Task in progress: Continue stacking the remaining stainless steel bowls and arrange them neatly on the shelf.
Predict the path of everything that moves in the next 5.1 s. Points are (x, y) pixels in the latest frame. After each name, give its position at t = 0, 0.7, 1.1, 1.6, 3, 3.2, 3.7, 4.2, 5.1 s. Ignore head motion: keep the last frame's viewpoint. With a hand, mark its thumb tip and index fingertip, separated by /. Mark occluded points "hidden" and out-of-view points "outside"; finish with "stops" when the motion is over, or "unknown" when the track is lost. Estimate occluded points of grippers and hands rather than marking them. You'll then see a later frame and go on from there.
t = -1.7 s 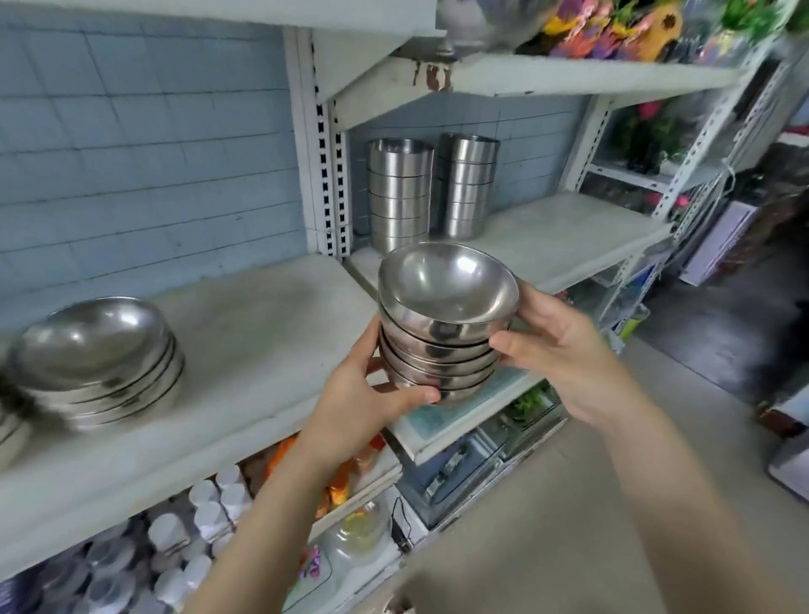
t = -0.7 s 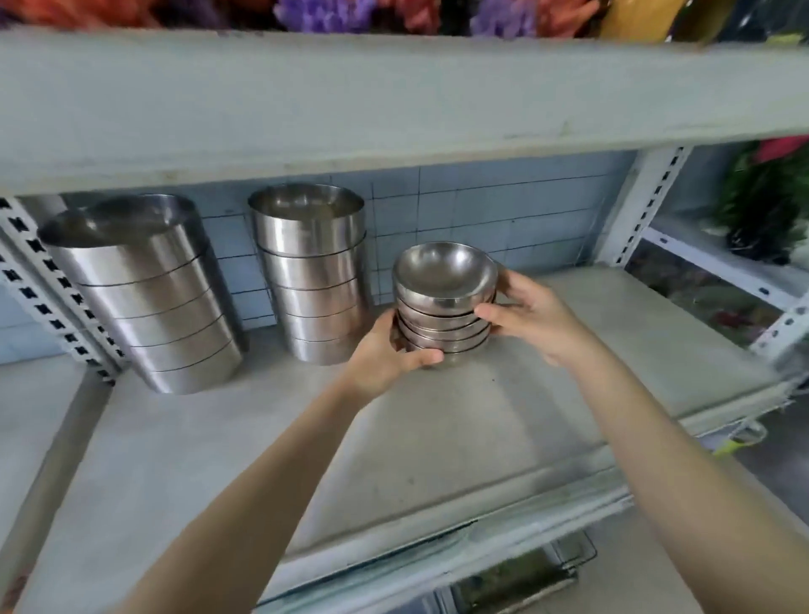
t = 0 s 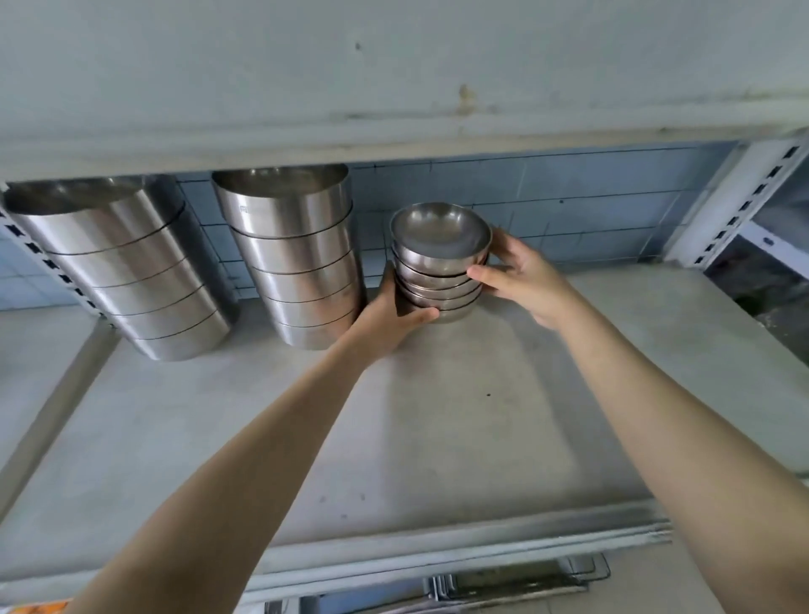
left hand: (441, 313)/(405, 265) (434, 295)/(398, 246) (433, 292)/(396, 248) (433, 292)/(396, 252) outside outside outside outside outside
right hand: (465, 272)/(471, 229) (476, 269)/(477, 228) (471, 270)/(477, 224) (469, 268)/(478, 226) outside outside outside outside outside

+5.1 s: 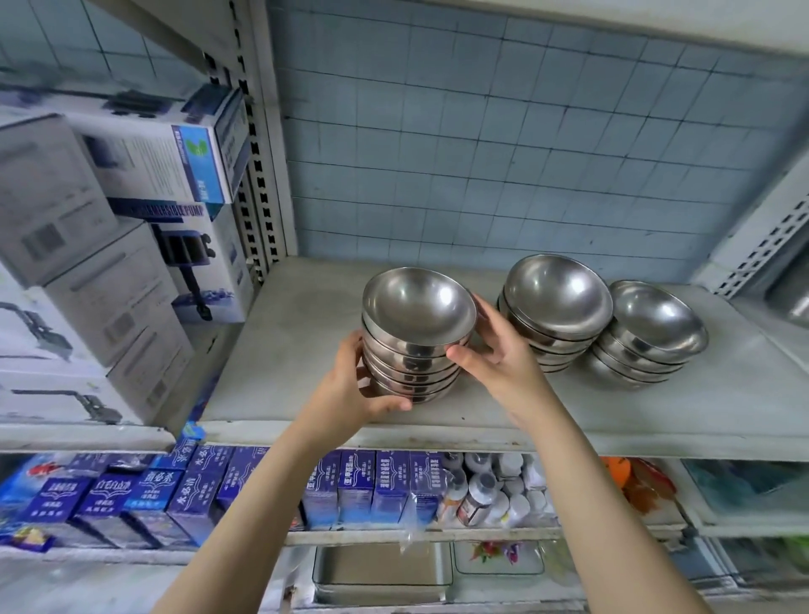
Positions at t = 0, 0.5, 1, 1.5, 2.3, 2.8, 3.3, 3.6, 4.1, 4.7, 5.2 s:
stack of small steel bowls: (415, 335) (494, 332) outside outside outside outside outside outside outside outside outside
left hand: (413, 409)/(373, 336) (490, 424)/(435, 320) outside outside outside outside outside outside outside outside outside
right hand: (440, 350)/(456, 294) (545, 360)/(563, 283) outside outside outside outside outside outside outside outside outside

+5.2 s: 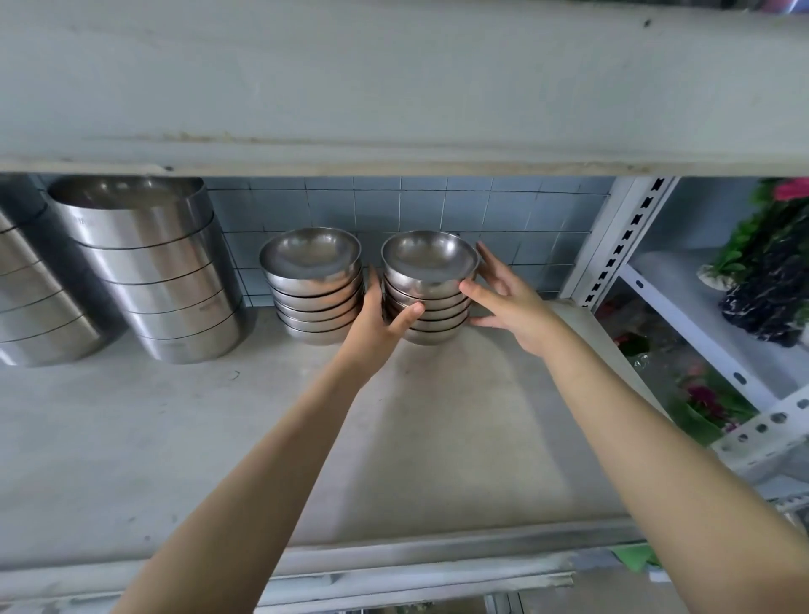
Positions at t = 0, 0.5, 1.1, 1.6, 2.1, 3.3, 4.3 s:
left hand: (424, 304)/(394, 268) (318, 411)/(324, 374) outside outside outside outside outside
right hand: (460, 282)/(475, 243) (451, 401)/(467, 367) outside/(27, 504) outside outside outside outside

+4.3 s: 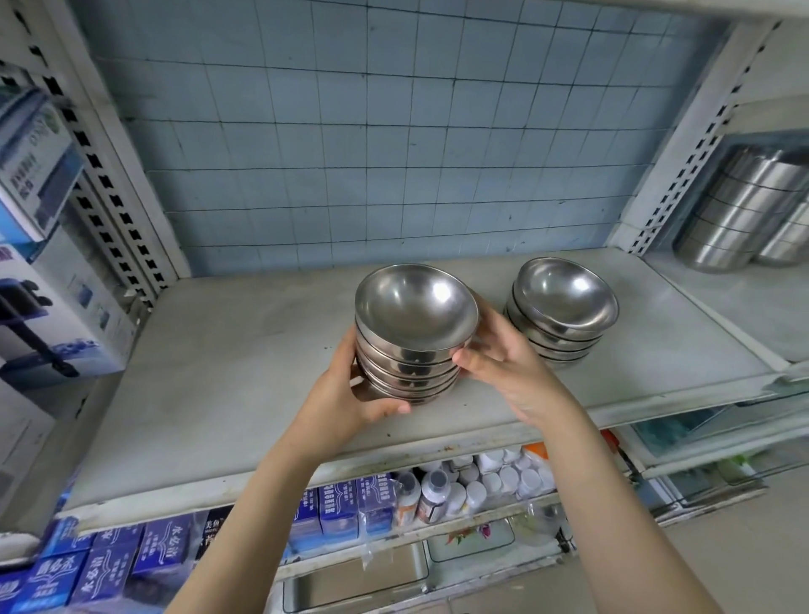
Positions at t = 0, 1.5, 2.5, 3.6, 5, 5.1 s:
stack of small steel bowls: (412, 334) outside outside outside stops
left hand: (413, 414)/(376, 324) outside outside outside outside outside
right hand: (452, 361)/(455, 296) outside outside outside outside outside

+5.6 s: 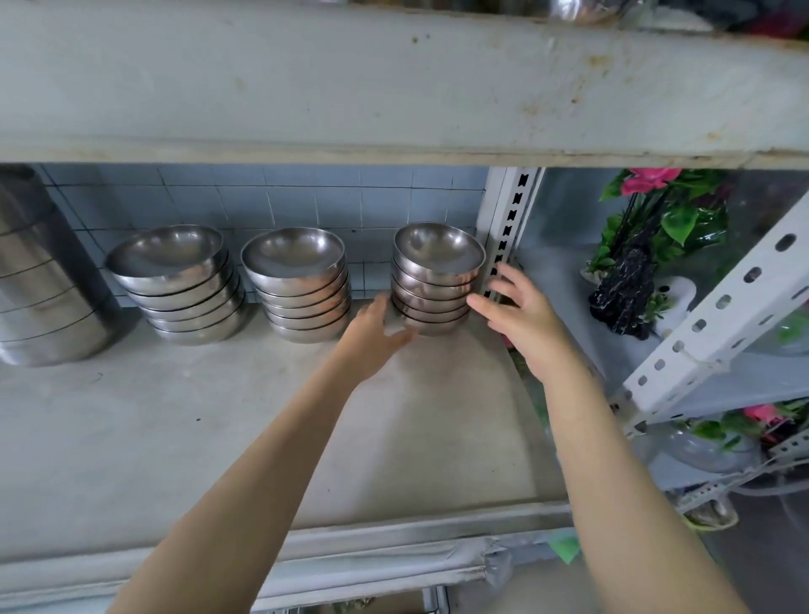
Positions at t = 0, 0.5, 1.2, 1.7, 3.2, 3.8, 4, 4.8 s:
left hand: (420, 334)/(389, 294) outside outside outside outside outside outside outside
right hand: (465, 298)/(492, 264) (133, 460)/(160, 394) outside outside outside outside outside outside

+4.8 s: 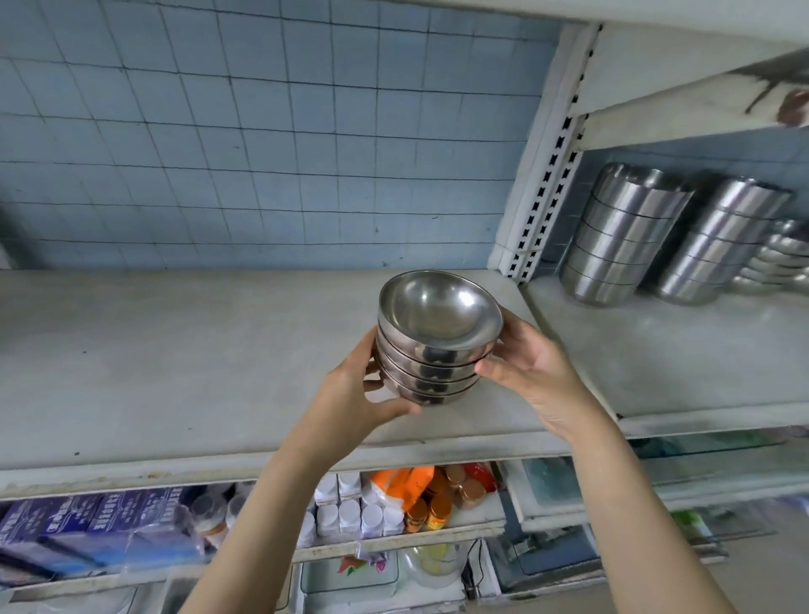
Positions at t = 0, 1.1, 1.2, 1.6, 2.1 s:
stack of small steel bowls: (435, 338) outside outside outside outside
left hand: (423, 406)/(397, 329) outside outside outside outside
right hand: (469, 364)/(474, 305) outside outside outside outside

